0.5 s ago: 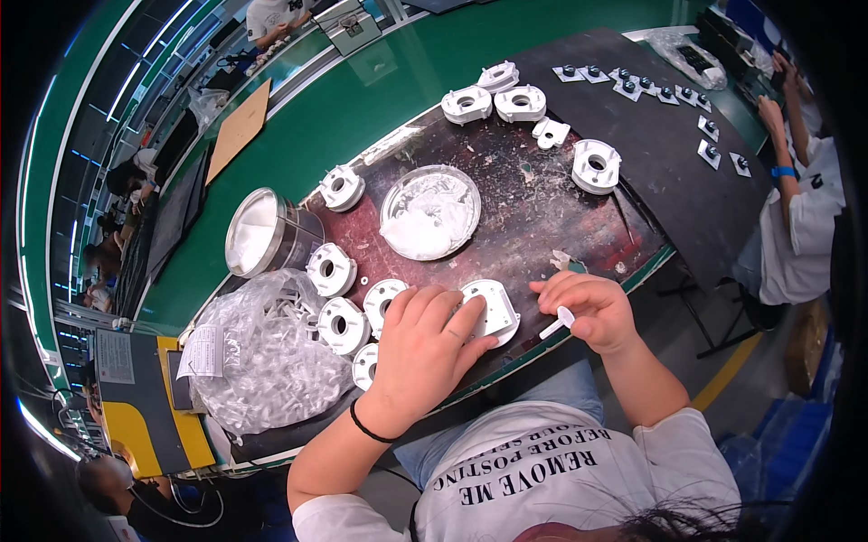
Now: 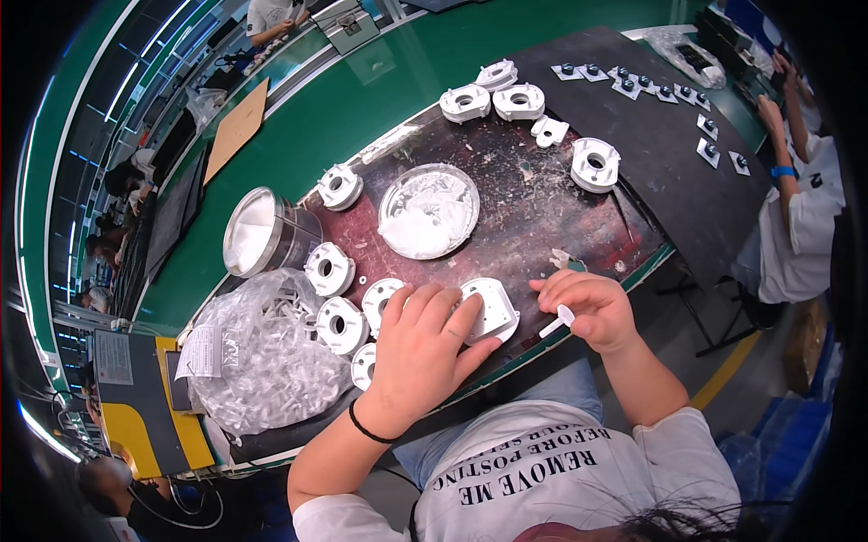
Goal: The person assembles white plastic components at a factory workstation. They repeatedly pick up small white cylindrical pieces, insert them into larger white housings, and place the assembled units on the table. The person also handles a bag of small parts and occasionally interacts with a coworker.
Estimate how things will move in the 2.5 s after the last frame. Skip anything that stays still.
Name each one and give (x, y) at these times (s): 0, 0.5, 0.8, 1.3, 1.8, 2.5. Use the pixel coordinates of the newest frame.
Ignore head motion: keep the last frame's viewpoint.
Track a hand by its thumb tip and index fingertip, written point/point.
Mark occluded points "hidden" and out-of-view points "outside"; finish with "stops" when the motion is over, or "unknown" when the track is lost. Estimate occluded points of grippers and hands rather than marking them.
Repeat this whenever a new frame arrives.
white plastic peg with disc head: (559, 321) (559, 320) (560, 321) (560, 321) (561, 322) (551, 305)
right hand: (570, 329)/(552, 309) (571, 330)/(553, 310) (570, 331)/(552, 311) (573, 330)/(554, 310) (576, 332)/(555, 310) (557, 316)/(543, 291)

